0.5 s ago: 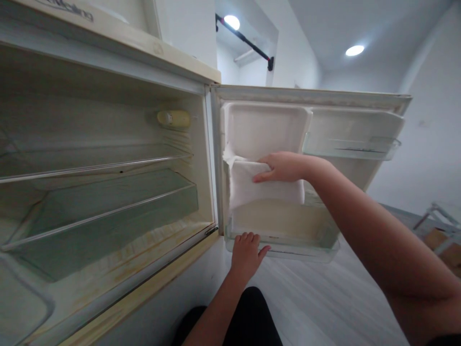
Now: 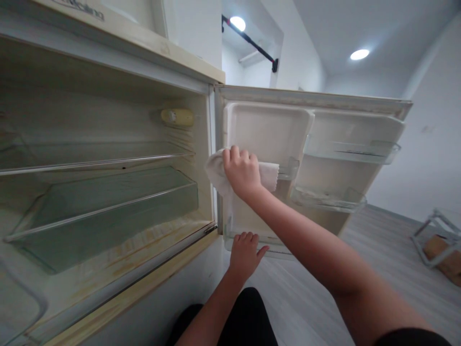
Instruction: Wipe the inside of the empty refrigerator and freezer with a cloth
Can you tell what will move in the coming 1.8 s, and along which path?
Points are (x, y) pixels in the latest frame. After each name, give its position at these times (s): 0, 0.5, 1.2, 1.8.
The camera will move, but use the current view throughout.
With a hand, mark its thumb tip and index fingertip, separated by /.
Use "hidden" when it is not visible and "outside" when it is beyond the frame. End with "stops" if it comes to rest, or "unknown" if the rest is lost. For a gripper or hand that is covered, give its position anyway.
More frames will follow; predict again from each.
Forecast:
white cleaning cloth: (238, 173) (259, 173) (368, 72) (253, 142)
right hand: (231, 159)/(230, 159) (272, 170)/(267, 169) (326, 110)/(316, 93) (255, 160)/(251, 131)

